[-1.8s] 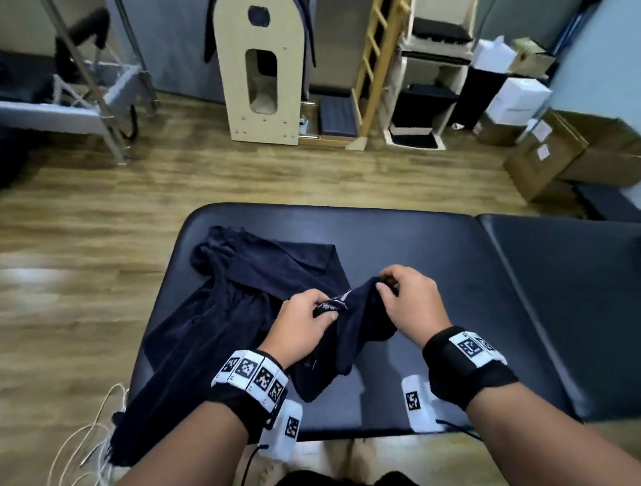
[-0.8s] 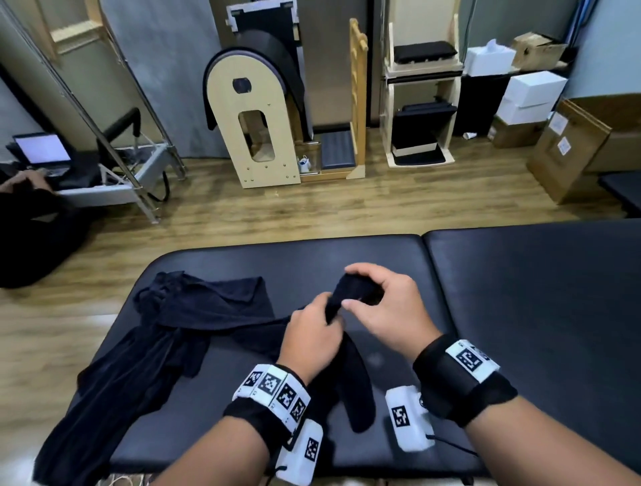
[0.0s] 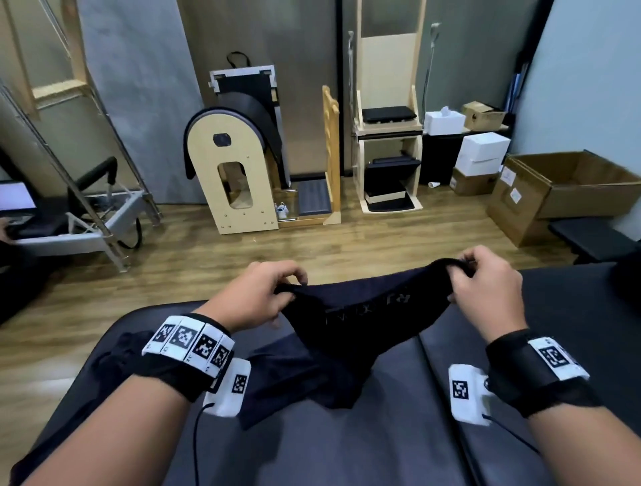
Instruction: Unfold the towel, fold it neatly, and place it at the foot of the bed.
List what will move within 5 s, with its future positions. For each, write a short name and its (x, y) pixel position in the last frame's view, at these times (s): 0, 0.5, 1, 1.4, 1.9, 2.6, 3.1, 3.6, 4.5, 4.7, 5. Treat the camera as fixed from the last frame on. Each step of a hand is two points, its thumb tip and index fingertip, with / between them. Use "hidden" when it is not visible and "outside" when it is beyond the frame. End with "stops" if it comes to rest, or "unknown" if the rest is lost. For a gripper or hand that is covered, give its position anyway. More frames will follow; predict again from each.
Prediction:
navy towel with white logo: (346, 336) (327, 347) (310, 286) (271, 136) (331, 317) (392, 434) (367, 385) (355, 350) (353, 351) (345, 323) (330, 220)
left hand: (286, 294)/(303, 289) (269, 308)/(272, 303) (227, 217)/(236, 223) (162, 88)/(177, 90) (262, 311)/(271, 314) (308, 465)/(307, 483) (290, 336)/(289, 343) (287, 297)/(287, 298) (282, 304)/(283, 305) (275, 270)/(278, 272) (259, 215)/(262, 213)
right hand: (455, 266)/(456, 267) (415, 314)/(410, 316) (376, 220)/(364, 219) (389, 85)/(377, 79) (450, 321)/(437, 315) (517, 430)/(516, 442) (438, 326)/(438, 330) (396, 279)/(394, 279) (384, 290)/(386, 287) (389, 259)/(390, 258) (403, 211)/(400, 209)

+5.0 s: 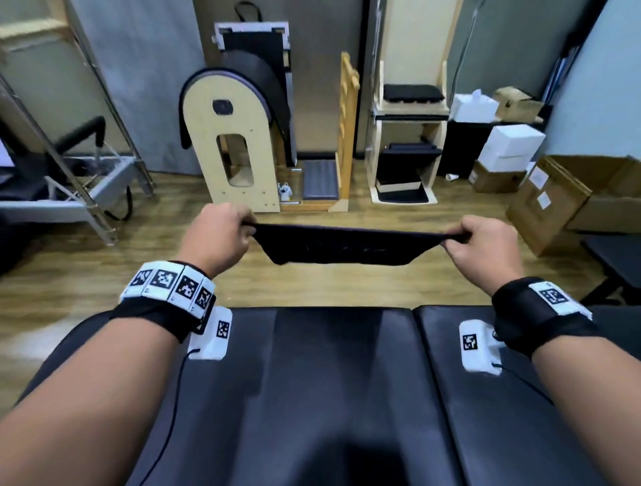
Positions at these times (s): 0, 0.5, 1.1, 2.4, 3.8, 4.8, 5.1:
navy towel with white logo: (346, 245) (363, 405) outside outside (409, 457) (400, 446) (405, 461)
left hand: (249, 230)/(254, 227) (261, 480)/(268, 479) outside outside (374, 401)/(374, 384) (374, 422)/(351, 422) (382, 442)/(369, 440)
right hand: (446, 241)/(443, 238) (467, 473)/(462, 478) (478, 482)/outside outside (447, 424)/(449, 410) (430, 430)/(443, 446) (432, 466)/(439, 464)

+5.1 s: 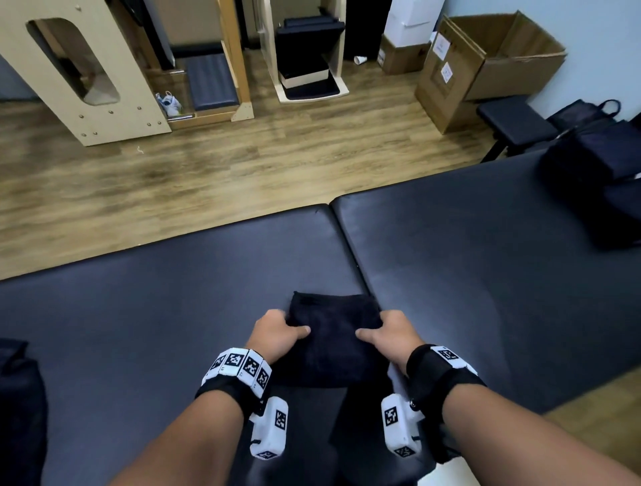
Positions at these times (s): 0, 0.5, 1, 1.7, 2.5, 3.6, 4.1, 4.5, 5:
navy towel with white logo: (333, 339) (476, 376) outside outside outside outside hidden hidden hidden
left hand: (311, 330)/(300, 332) (438, 346)/(423, 348) (638, 346)/(624, 349) outside outside outside outside outside outside
right hand: (358, 334)/(364, 331) (497, 362)/(500, 362) outside outside outside outside outside/(637, 427) (586, 484)/(559, 465) outside

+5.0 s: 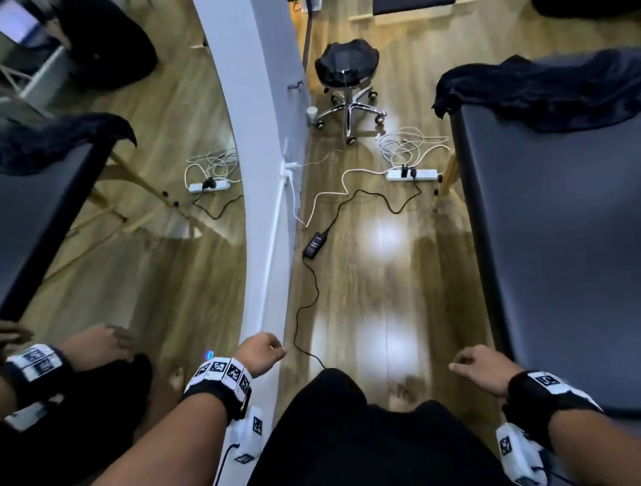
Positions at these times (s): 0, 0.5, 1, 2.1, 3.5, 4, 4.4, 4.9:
navy towel with white logo: (536, 90) (536, 90) (536, 90) (537, 86) (618, 211) outside outside outside
left hand: (284, 349)/(280, 356) (301, 236)/(295, 241) (334, 162)/(327, 168) (513, 62)/(527, 56) outside outside outside outside
right hand: (449, 367)/(454, 370) (450, 250)/(454, 257) (461, 168)/(462, 173) (548, 37)/(550, 45) outside outside outside outside

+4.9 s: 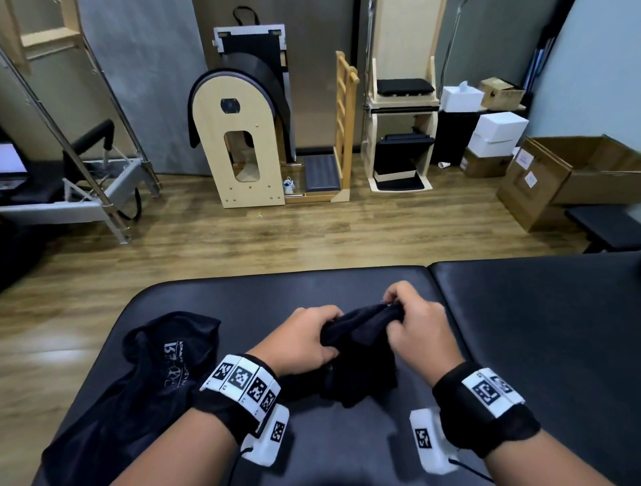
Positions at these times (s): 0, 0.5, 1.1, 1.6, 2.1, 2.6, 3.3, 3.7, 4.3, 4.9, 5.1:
navy towel with white logo: (359, 353) (359, 366) (355, 358) (347, 318) (317, 135) (344, 297) (328, 414) (331, 380) (331, 321) stops
left hand: (336, 352)/(344, 331) (365, 324)/(369, 323) (308, 320)/(297, 311) (265, 257)/(272, 261) (205, 49)/(215, 35) (260, 315)/(268, 311) (250, 473)/(248, 483) (261, 346)/(257, 353) (271, 262)/(272, 265) (274, 274)/(277, 271) (273, 271)/(275, 271)
right hand: (398, 325)/(387, 304) (359, 353)/(360, 319) (425, 322)/(419, 324) (429, 274)/(413, 274) (463, 66)/(437, 48) (452, 310)/(434, 309) (476, 464)/(459, 474) (425, 353)/(419, 359) (379, 262)/(378, 261) (365, 270)/(364, 260) (367, 270)/(362, 267)

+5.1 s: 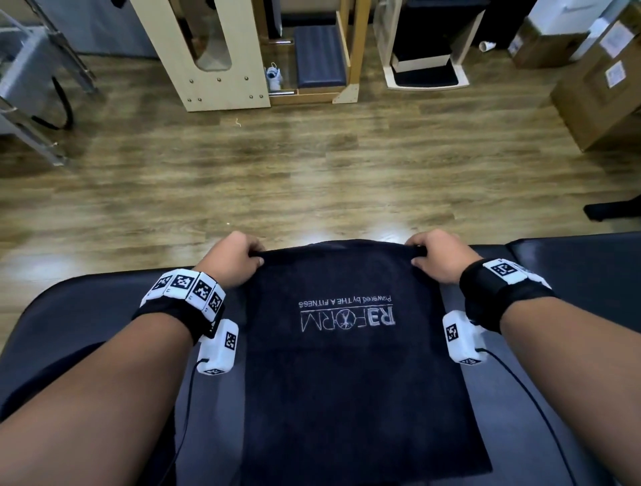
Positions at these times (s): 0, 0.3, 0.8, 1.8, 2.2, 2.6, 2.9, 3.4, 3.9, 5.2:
navy towel with white logo: (356, 361) (353, 338) (364, 321) outside outside outside outside outside outside outside
left hand: (259, 261)/(263, 259) (241, 235)/(252, 231) (205, 457)/(223, 443) outside outside outside outside outside (346, 463)/(339, 425) outside
right hand: (417, 260)/(410, 254) (444, 231)/(449, 227) (537, 387)/(530, 380) (443, 440)/(439, 413) outside outside outside outside outside/(445, 471) outside

